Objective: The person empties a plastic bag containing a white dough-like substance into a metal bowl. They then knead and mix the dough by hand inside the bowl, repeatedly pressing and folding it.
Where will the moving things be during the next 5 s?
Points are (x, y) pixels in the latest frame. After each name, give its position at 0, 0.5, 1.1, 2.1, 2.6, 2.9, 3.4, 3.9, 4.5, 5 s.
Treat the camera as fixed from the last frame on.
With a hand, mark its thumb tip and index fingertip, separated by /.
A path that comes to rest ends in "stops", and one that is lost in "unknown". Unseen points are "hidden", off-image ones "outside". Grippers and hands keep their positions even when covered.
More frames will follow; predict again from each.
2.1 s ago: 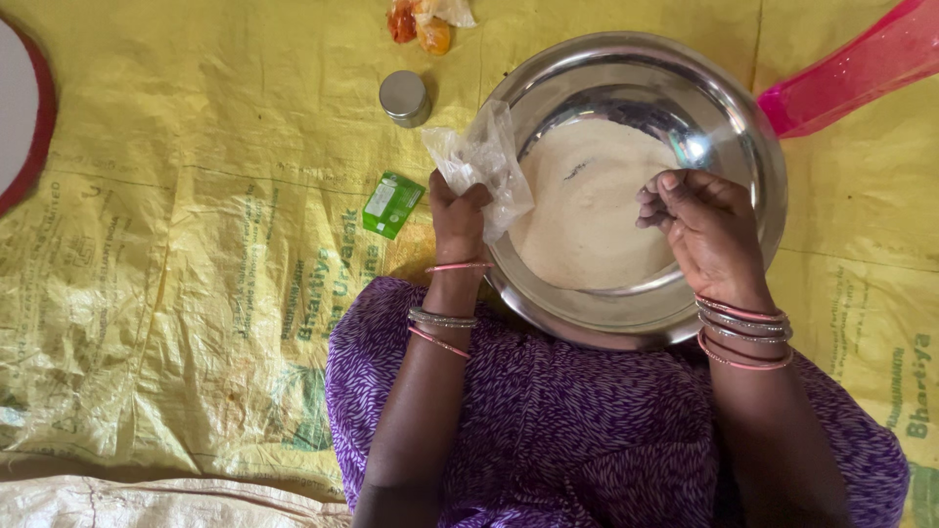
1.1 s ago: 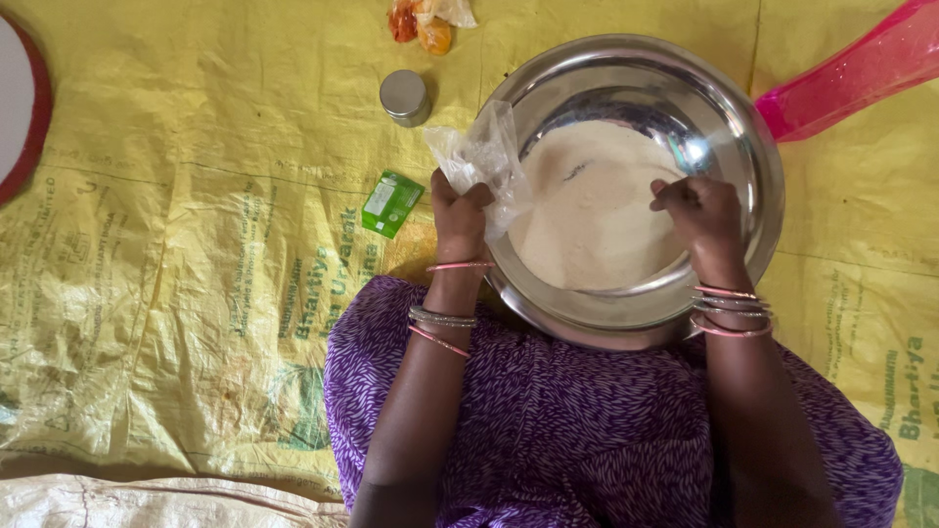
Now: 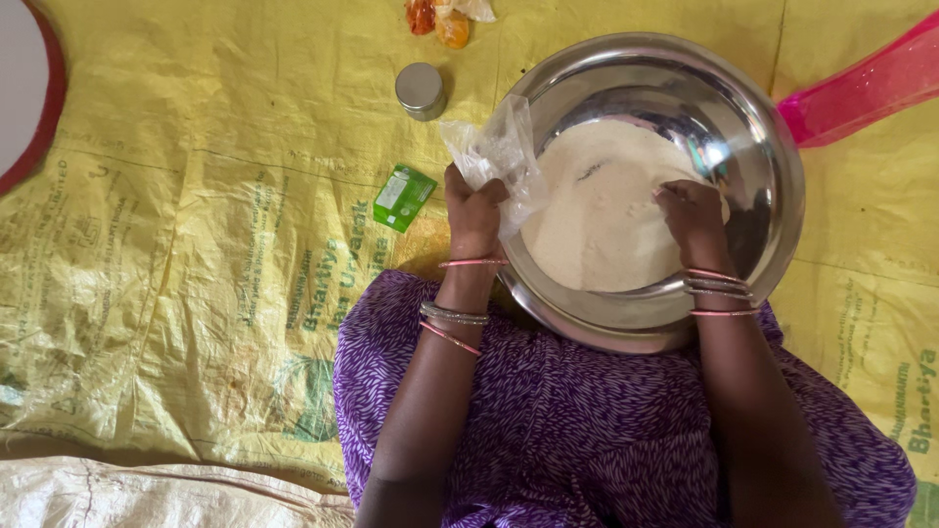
right hand: (656, 194)/(653, 197) (634, 206)/(635, 207) (671, 196)/(661, 205) (621, 251)/(625, 246) (646, 213)/(635, 217) (645, 207)/(631, 217) (643, 212)/(632, 216) (643, 208)/(633, 213) (635, 225)/(630, 218) (675, 202)/(689, 207)

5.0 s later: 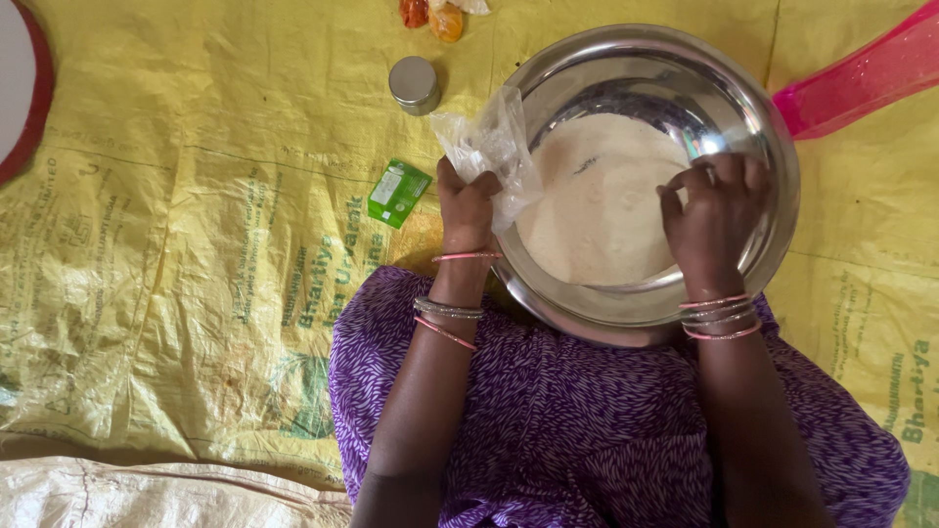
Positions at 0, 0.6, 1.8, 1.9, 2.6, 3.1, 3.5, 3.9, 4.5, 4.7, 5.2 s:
right hand: (664, 195)/(679, 199) (699, 166)/(672, 174) (634, 135)/(638, 140) (633, 135)/(637, 140) (672, 163)/(672, 161) (641, 200)/(624, 203) (649, 195)/(638, 197) (662, 148)/(662, 143) (648, 136)/(651, 134) (678, 117)/(676, 130) (651, 202)/(639, 201)

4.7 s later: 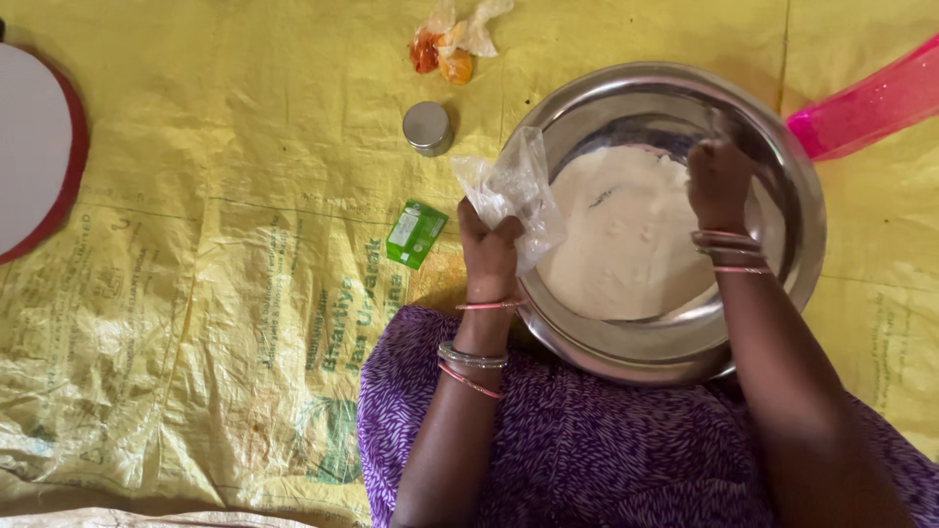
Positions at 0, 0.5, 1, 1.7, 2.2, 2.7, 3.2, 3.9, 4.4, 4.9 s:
right hand: (695, 144)/(693, 157) (673, 234)/(660, 234) (674, 235)/(657, 236) (572, 215)/(571, 211) (629, 203)/(623, 216) (578, 214)/(574, 210) (603, 198)/(607, 201) (693, 258)/(677, 253) (693, 260)/(704, 259) unknown

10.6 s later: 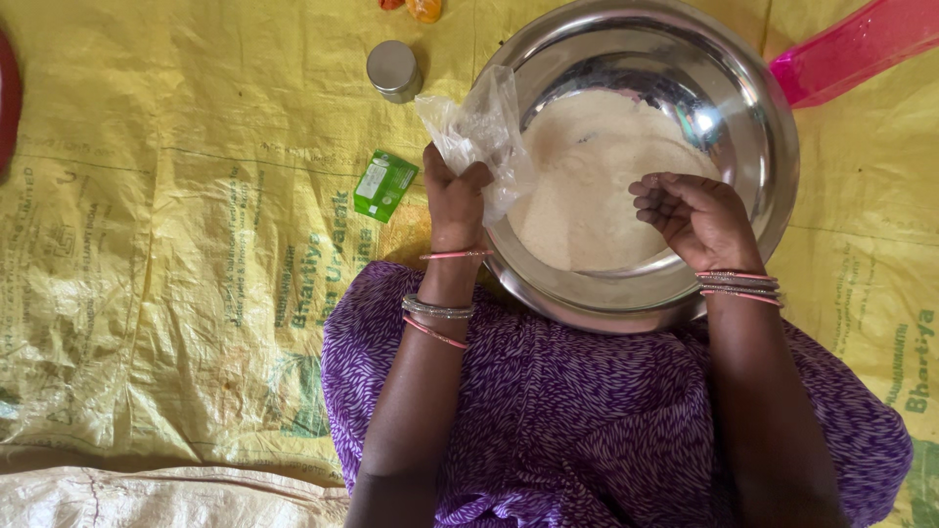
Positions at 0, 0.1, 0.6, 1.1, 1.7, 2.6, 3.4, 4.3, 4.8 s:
right hand: (670, 178)/(653, 182) (673, 175)/(653, 181) (664, 190)/(652, 183) (663, 183)/(653, 182) (687, 187)/(692, 187) (669, 166)/(666, 159) (672, 145)/(673, 144) (639, 205)/(630, 193) (645, 198)/(634, 192)

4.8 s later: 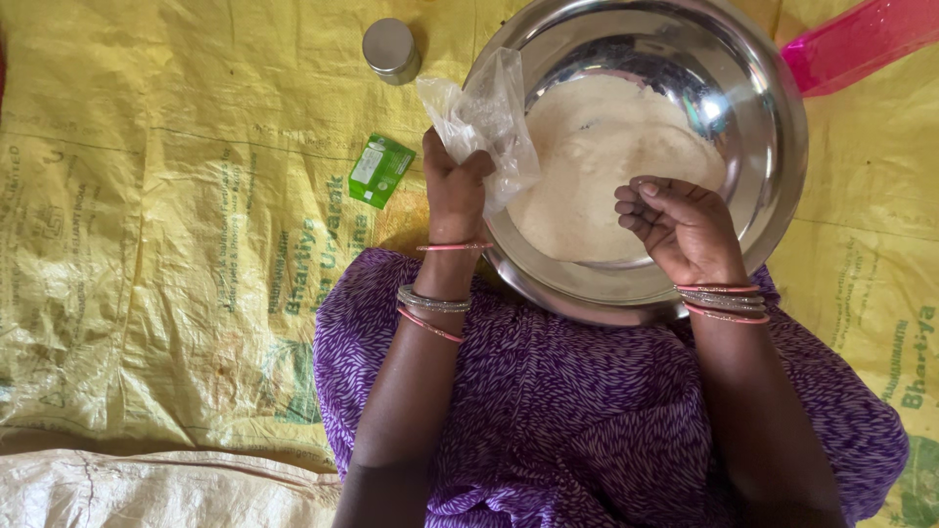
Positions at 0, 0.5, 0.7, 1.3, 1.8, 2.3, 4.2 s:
right hand: (651, 189)/(640, 183) (656, 184)/(643, 186) (661, 182)/(643, 185) (654, 192)/(639, 185) (635, 212)/(637, 210) (867, 204)/(875, 201) unknown

